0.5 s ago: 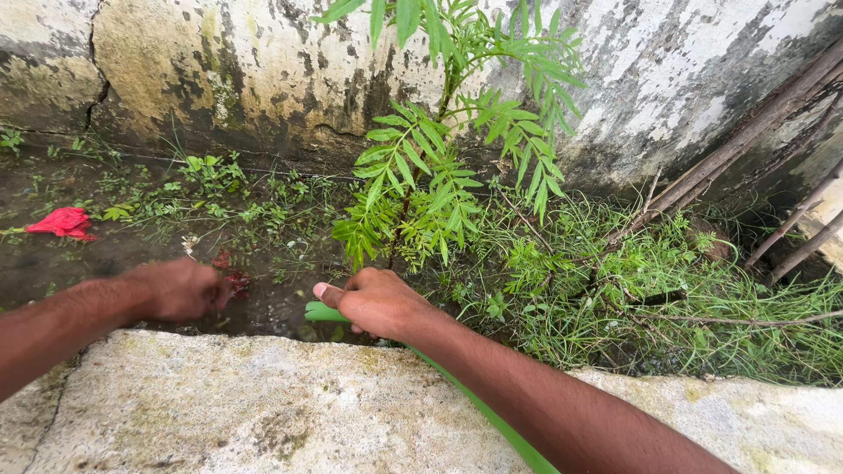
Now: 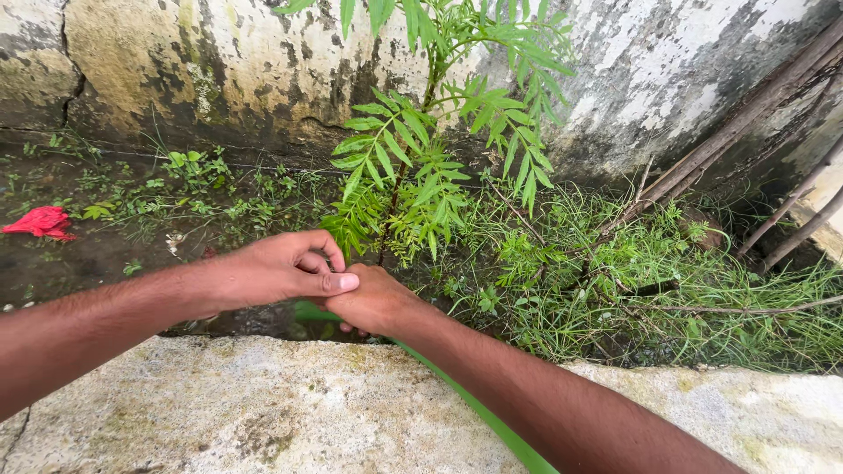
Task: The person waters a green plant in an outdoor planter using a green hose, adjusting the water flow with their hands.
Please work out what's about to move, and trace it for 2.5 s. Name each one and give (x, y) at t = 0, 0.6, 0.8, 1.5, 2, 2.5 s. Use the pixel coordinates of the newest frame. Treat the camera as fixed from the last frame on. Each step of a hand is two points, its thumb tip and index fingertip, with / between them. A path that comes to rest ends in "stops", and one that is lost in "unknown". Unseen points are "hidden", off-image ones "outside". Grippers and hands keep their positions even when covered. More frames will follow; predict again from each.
left hand: (354, 279)/(338, 279) (353, 302)/(340, 312) (335, 298)/(341, 304) (318, 271)/(336, 282) (330, 286)/(336, 290) (342, 307)/(319, 318)
right hand: (309, 296)/(329, 313) (307, 298)/(334, 320) (310, 295)/(341, 321) (307, 283)/(339, 320) (309, 284)/(337, 316) (301, 310)/(345, 327)

